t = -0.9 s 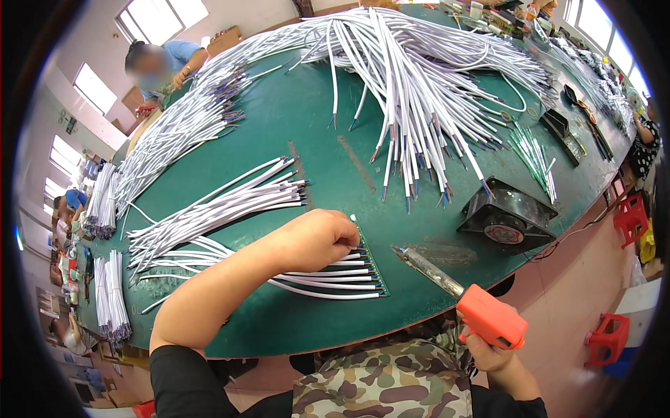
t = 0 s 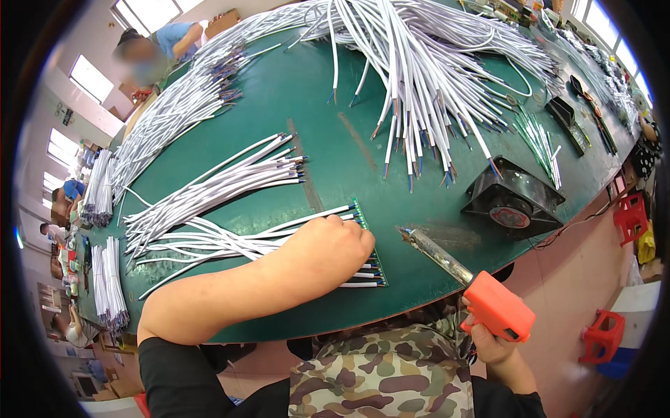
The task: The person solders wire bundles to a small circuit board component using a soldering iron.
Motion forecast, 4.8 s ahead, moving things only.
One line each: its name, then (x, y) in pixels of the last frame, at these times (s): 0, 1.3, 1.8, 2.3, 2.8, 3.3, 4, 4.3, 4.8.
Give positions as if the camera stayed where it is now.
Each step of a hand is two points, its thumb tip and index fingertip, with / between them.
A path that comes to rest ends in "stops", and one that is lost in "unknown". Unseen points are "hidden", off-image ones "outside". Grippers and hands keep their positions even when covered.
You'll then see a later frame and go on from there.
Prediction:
white wire bundle with green circuit board strip: (262, 245) (226, 242) (259, 246) (221, 239) (257, 248) (259, 251) (228, 243) (229, 240) (262, 247)
left hand: (341, 255)/(348, 247) (338, 241)/(351, 242) (342, 257)/(349, 249) (348, 241)/(354, 239) (338, 263)/(348, 251) (340, 262)/(343, 257) (350, 253)/(353, 249) (344, 248)/(356, 246) (343, 264)/(353, 258)

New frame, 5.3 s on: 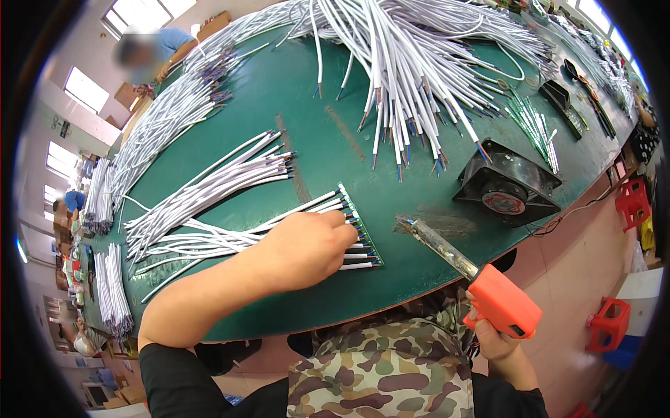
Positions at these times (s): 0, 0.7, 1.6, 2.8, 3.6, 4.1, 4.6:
orange soldering gun: (490, 288) (493, 281) (496, 288) (492, 288) (495, 288) (597, 271) (609, 260)
white wire bundle with green circuit board strip: (247, 240) (221, 236) (259, 240) (260, 240) (253, 238) (271, 240) (253, 239)
left hand: (334, 251)/(342, 243) (340, 243)/(353, 242) (339, 268)/(343, 260) (348, 268)/(350, 260) (354, 263)/(359, 256) (255, 266)/(272, 224) (232, 252)/(244, 232)
right hand: (472, 321)/(472, 311) (475, 316)/(475, 304) (478, 321)/(478, 309) (474, 320)/(475, 310) (476, 321)/(476, 312) (573, 306)/(576, 273) (585, 294)/(593, 264)

